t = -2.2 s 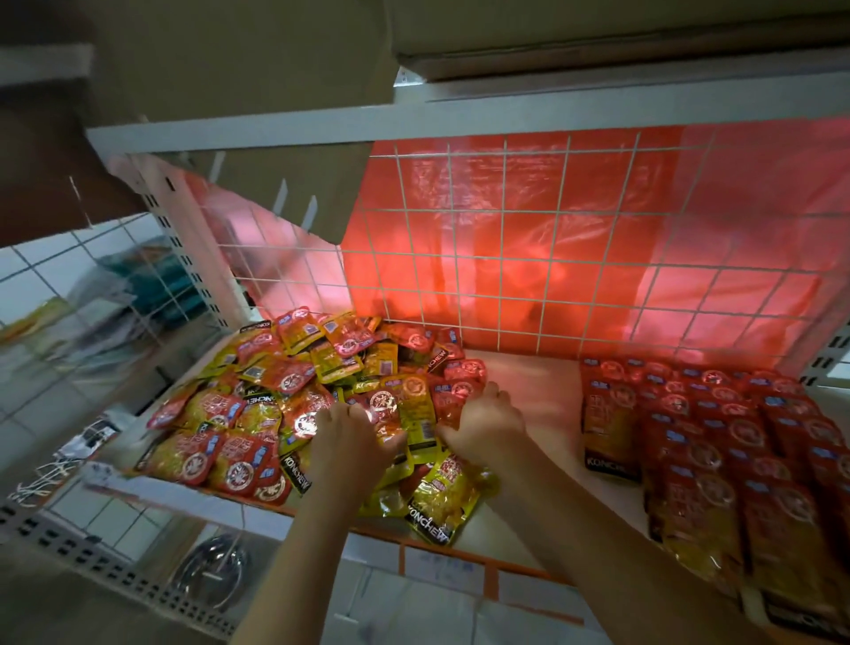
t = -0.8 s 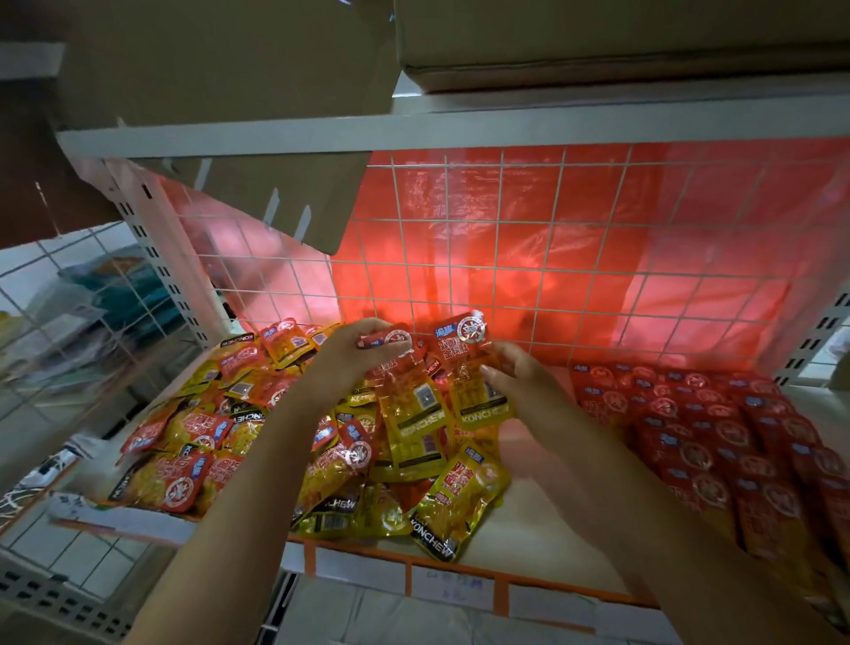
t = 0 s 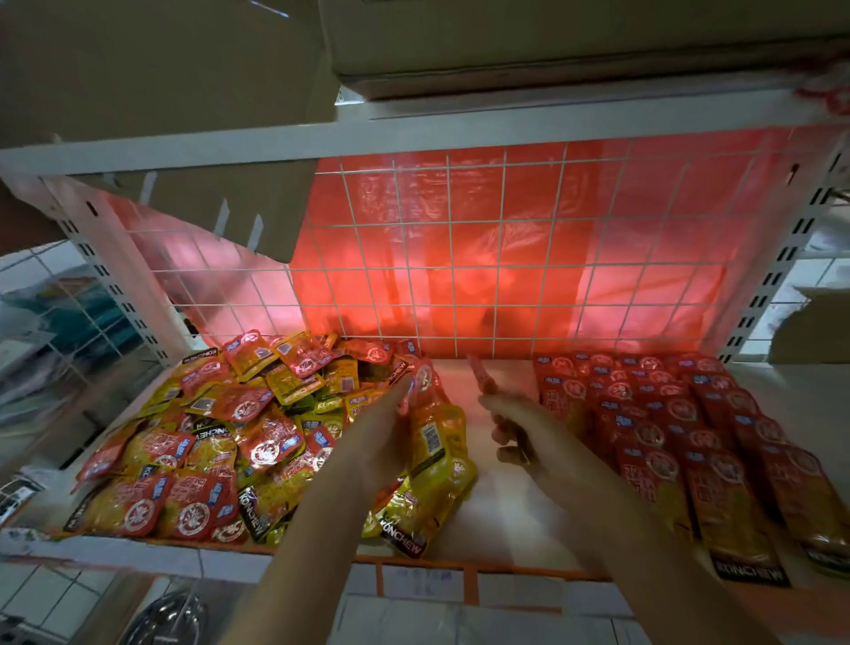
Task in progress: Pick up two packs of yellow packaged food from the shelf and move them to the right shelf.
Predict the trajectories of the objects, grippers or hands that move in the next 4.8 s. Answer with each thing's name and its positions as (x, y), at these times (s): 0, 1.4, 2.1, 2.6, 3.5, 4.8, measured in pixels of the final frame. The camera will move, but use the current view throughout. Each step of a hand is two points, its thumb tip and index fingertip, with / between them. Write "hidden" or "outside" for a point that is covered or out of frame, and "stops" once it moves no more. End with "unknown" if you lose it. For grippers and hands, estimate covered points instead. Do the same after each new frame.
red-topped KONCHEW snack pack: (428, 419) (476, 452) (558, 432) (570, 445) (559, 435) (554, 431)
red-topped KONCHEW snack pack: (494, 399) (553, 431) (710, 455) (696, 460) (589, 457) (579, 460)
left hand: (423, 372)/(450, 392) (475, 407)/(474, 411) (557, 392)/(550, 394) (565, 400)/(549, 393) (547, 398)/(550, 393) (545, 401)/(550, 397)
right hand: (474, 403)/(476, 398) (557, 455)/(565, 465) (706, 476)/(692, 469) (700, 484)/(691, 486) (607, 450)/(609, 450) (591, 453)/(608, 437)

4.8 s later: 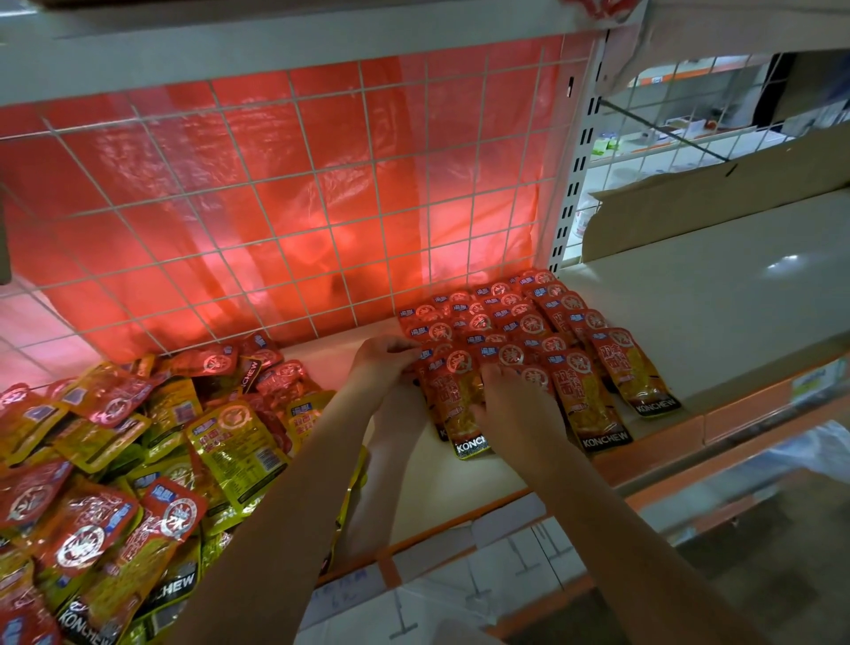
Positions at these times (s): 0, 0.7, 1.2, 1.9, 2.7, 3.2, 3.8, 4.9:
red-topped KONCHEW snack pack: (460, 402) (463, 410) (465, 434) stops
red-topped KONCHEW snack pack: (133, 565) (133, 565) (133, 565) (133, 565) (146, 555) (132, 568) (189, 483) (355, 414)
red-topped KONCHEW snack pack: (286, 384) (286, 384) (286, 384) (286, 384) (262, 387) (242, 374) (283, 377) (439, 362)
left hand: (417, 354)/(420, 349) (418, 351)/(421, 346) (370, 344)/(360, 332) (136, 477)/(98, 473) (181, 521)/(149, 473) (179, 498)/(158, 472) (159, 432)/(164, 428) (336, 379)/(336, 383)
right hand: (468, 392)/(479, 371) (470, 398)/(465, 376) (424, 358)/(418, 322) (235, 404)/(263, 381) (282, 404)/(276, 396) (260, 369)/(242, 377) (285, 360)/(266, 354) (442, 389)/(434, 387)

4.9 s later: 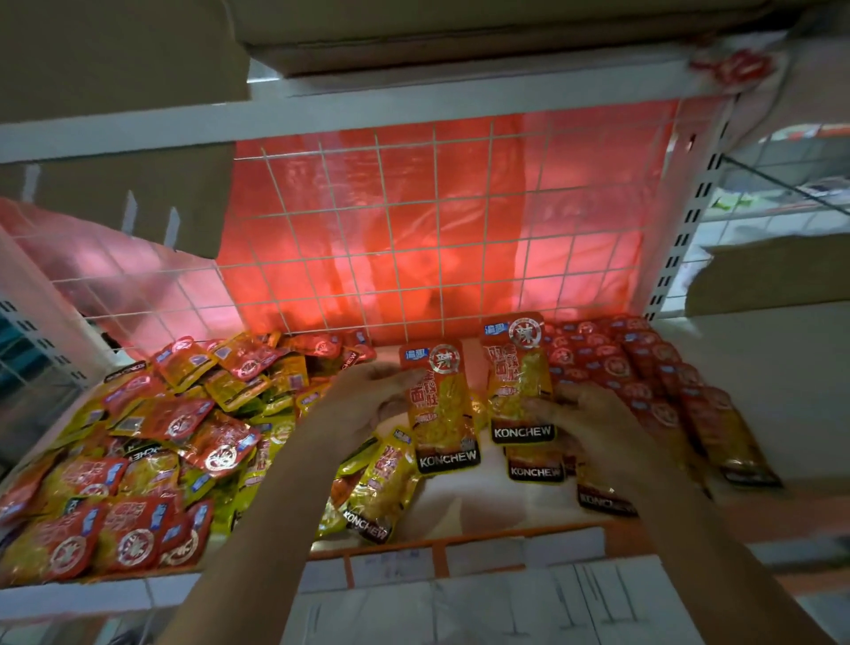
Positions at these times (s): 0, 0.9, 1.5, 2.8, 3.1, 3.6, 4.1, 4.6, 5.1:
red-topped KONCHEW snack pack: (438, 406) (537, 439) (530, 451) (509, 439) (509, 439) (509, 439) (509, 439) (509, 439) hidden
red-topped KONCHEW snack pack: (518, 379) (612, 442) (565, 453) (542, 446) stops
red-topped KONCHEW snack pack: hidden hidden hidden (500, 339) (487, 345) (469, 352) stops
yellow KONCHEW snack pack: (382, 485) (382, 485) (382, 485) (382, 485) (382, 485) (382, 485) (382, 485) (382, 485) (389, 467)
yellow KONCHEW snack pack: (392, 467) (392, 467) (392, 467) (392, 467) (392, 467) (392, 467) (392, 467) (392, 467) (409, 428)
left hand: (425, 376)/(425, 378) (517, 412)/(521, 411) (513, 408)/(514, 403) (489, 413)/(474, 387) (483, 407)/(472, 387) (474, 403)/(467, 386) (461, 407)/(458, 386) (444, 400)/(438, 380) (431, 474)/(405, 434)
right hand: (518, 404)/(510, 401) (624, 454)/(620, 474) (579, 464)/(607, 492) (511, 339)/(514, 356) (496, 347)/(501, 345) (482, 342)/(491, 341) (478, 340)/(487, 337) (474, 335)/(483, 325) (463, 448)/(435, 421)

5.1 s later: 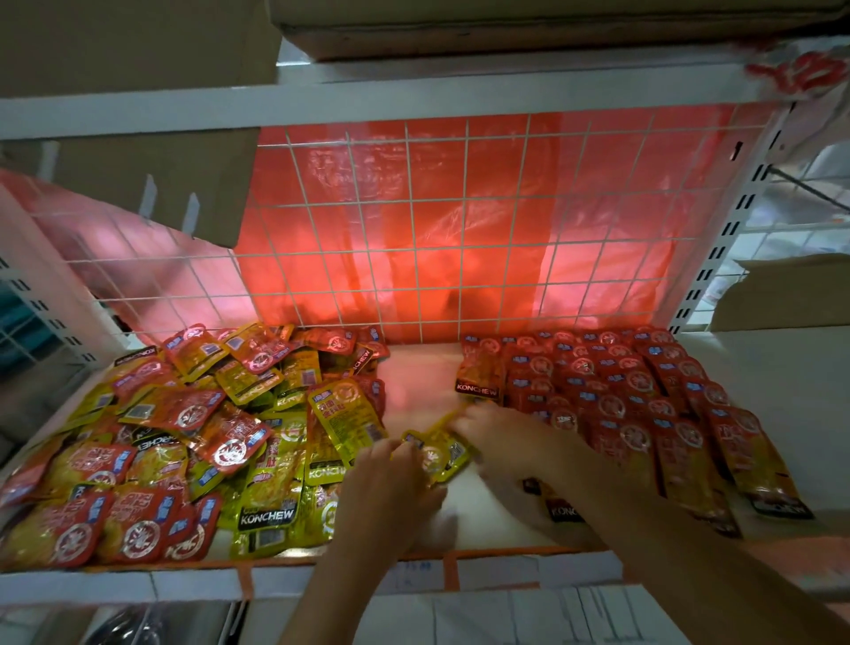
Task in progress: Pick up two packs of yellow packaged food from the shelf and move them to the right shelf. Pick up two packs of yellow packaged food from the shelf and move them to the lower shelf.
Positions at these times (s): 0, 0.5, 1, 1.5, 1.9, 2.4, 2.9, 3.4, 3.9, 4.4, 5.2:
yellow KONCHEW snack pack: (407, 479) (411, 459) (399, 453) (452, 482) (434, 489) (402, 480) (420, 476) (486, 476) (831, 633) outside outside
yellow KONCHEW snack pack: (442, 450) (434, 445) (458, 402) (510, 441) (504, 436) (505, 428) (512, 449) (581, 485) outside hidden outside
left hand: (443, 482)/(417, 439) (397, 477)/(396, 465) (386, 434)/(389, 424) (464, 440)/(419, 427) (392, 437)/(425, 439) (379, 429)/(372, 414) (387, 421)/(380, 414) (473, 413)/(483, 414) (821, 542)/(835, 547) outside outside
right hand: (476, 457)/(448, 427) (465, 456)/(433, 434) (472, 404)/(454, 416) (507, 440)/(486, 430) (496, 483)/(475, 414) (506, 399)/(502, 391) (495, 462)/(489, 434) (567, 499)/(558, 483) outside outside outside

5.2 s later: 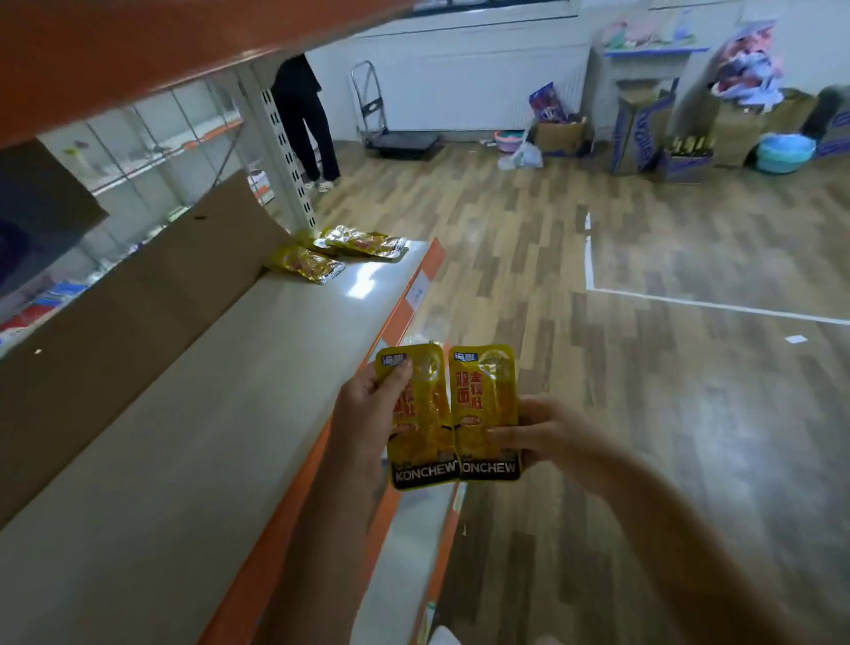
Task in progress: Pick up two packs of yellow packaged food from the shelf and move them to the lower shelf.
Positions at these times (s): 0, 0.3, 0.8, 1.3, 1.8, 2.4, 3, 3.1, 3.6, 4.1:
yellow KONCHEW snack pack: (418, 415) (421, 280) (423, 172) (369, 174) (363, 153) (357, 145) (352, 173) (350, 178) (367, 171) (374, 177)
yellow KONCHEW snack pack: (485, 412) (469, 283) (427, 215) (355, 232) (325, 240) (324, 243) (327, 238) (318, 221) stops
left hand: (407, 361)/(420, 366) (390, 277)/(403, 280) (358, 239)/(367, 237) (304, 262)/(312, 263) (293, 257)/(303, 255) (283, 251)/(296, 249) (292, 259)/(304, 261) (293, 259)/(305, 260) (312, 256)/(312, 247) (309, 258)/(298, 258)
right hand: (483, 439)/(472, 425) (467, 324)/(458, 316) (425, 251)/(413, 256) (357, 253)/(360, 259) (318, 263)/(325, 265) (327, 262)/(326, 264) (322, 239)/(329, 244) (314, 226)/(312, 231) (313, 219)/(301, 219) (303, 217)/(287, 218)

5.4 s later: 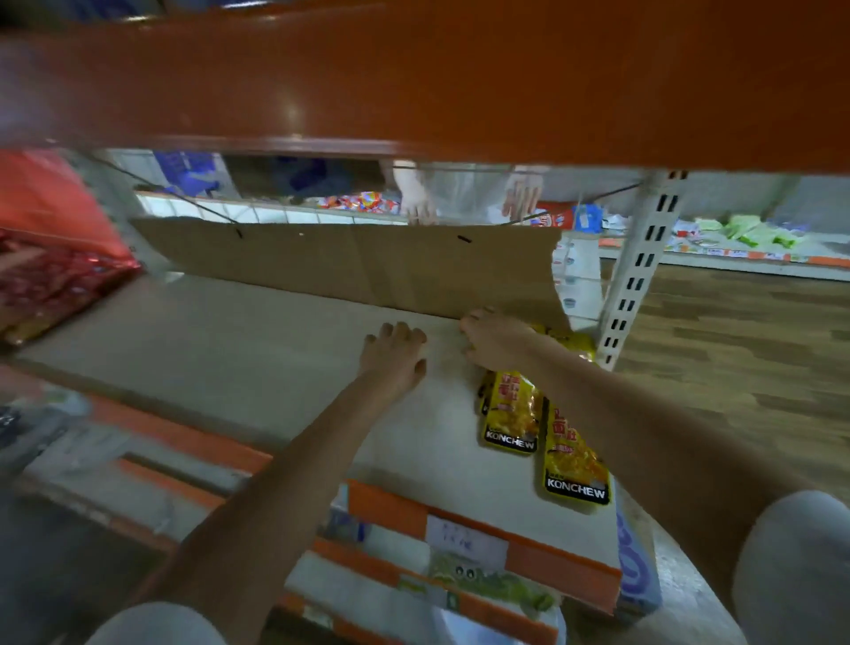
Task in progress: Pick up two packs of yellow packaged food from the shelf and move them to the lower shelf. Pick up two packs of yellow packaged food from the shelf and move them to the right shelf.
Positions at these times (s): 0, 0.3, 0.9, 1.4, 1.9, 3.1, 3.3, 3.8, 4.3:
left hand: (425, 354)/(420, 331) (290, 377)/(277, 350) outside outside outside outside outside outside outside
right hand: (467, 344)/(465, 326) (328, 374)/(329, 345) outside outside outside outside outside outside outside

